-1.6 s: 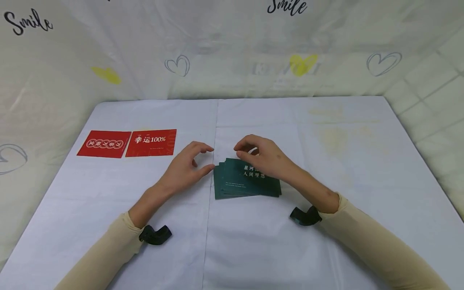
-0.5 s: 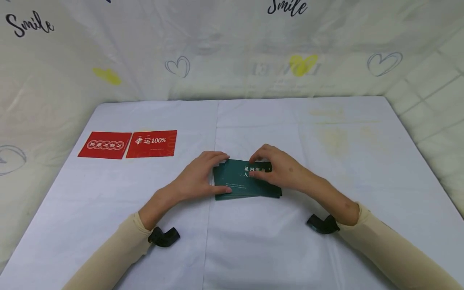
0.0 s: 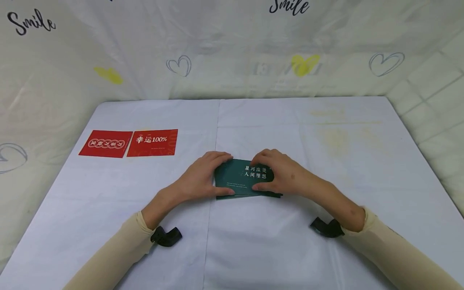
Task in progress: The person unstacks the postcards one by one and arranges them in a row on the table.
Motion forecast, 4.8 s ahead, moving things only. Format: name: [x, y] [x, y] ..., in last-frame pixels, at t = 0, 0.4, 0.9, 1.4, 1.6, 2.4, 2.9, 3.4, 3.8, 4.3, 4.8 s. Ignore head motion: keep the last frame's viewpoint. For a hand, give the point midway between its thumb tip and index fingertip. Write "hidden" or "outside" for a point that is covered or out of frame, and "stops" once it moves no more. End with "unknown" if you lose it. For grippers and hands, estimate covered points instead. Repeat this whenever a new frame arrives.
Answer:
green postcard reading 星河滚烫 人间理想: [248, 177] [247, 178] [247, 178] [246, 177] [245, 176] [241, 162] [235, 151] [230, 147] [224, 142] [215, 140] [207, 139]
left hand: [239, 175] [242, 179] [242, 179] [240, 178] [239, 176] [230, 165] [224, 158] [217, 151] [208, 148] [201, 149] [194, 149]
right hand: [258, 179] [258, 184] [256, 183] [254, 180] [253, 180] [260, 158] [263, 146] [259, 143] [254, 140] [244, 140] [235, 139]

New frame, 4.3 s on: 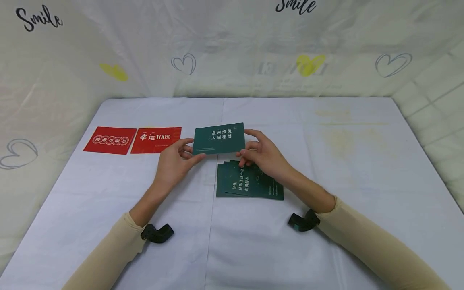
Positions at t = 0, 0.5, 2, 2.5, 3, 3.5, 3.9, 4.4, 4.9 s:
green postcard reading 星河滚烫 人间理想: [219, 139] [211, 137] [206, 138] stops
left hand: [205, 148] [197, 147] [191, 148] [190, 148] [190, 148] [203, 148] [221, 156] [235, 166] [241, 177]
right hand: [248, 140] [239, 138] [233, 139] [232, 140] [232, 142] [233, 143] [238, 143] [252, 153] [264, 165]

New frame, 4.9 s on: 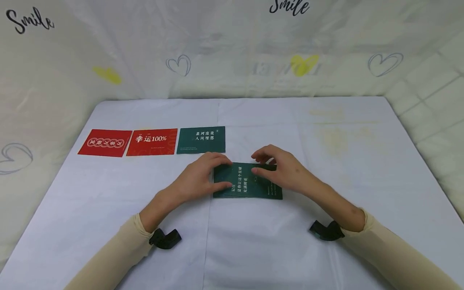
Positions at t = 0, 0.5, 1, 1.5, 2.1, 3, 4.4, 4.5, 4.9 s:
green postcard with small text 记住: [249, 180] [247, 180] [246, 182] [246, 183] [253, 173] [253, 148] [258, 133] stops
left hand: [238, 177] [241, 181] [241, 183] [242, 185] [241, 174] [240, 154] [239, 142] stops
right hand: [260, 165] [262, 182] [262, 185] [262, 185] [265, 174] [283, 145] [290, 135] stops

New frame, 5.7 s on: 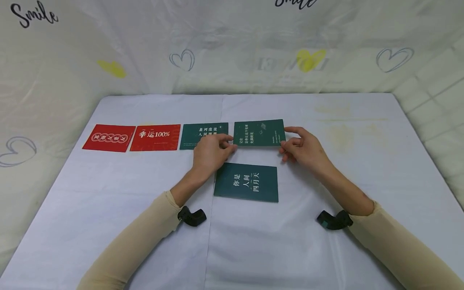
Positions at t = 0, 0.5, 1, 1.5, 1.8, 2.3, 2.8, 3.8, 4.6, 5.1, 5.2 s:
left hand: [241, 143] [241, 145] [241, 146] [240, 145] [240, 145] [239, 144] [239, 150] [239, 177] [240, 182] [242, 178] [243, 177]
right hand: [289, 135] [287, 138] [286, 138] [284, 139] [285, 139] [286, 138] [280, 148] [267, 188] [268, 187] [271, 182] [272, 180]

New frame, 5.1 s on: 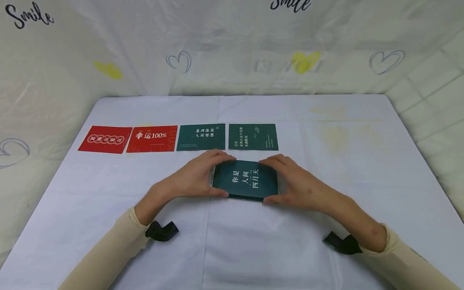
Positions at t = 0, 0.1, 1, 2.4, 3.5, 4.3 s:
teal postcard reading 你是人间四月天: [245, 179] [246, 177] [265, 151] [279, 134] [294, 128] [307, 132]
left hand: [238, 179] [239, 177] [254, 156] [260, 136] [275, 134] [289, 139]
right hand: [268, 183] [268, 180] [296, 144] [313, 136] [329, 135] [342, 139]

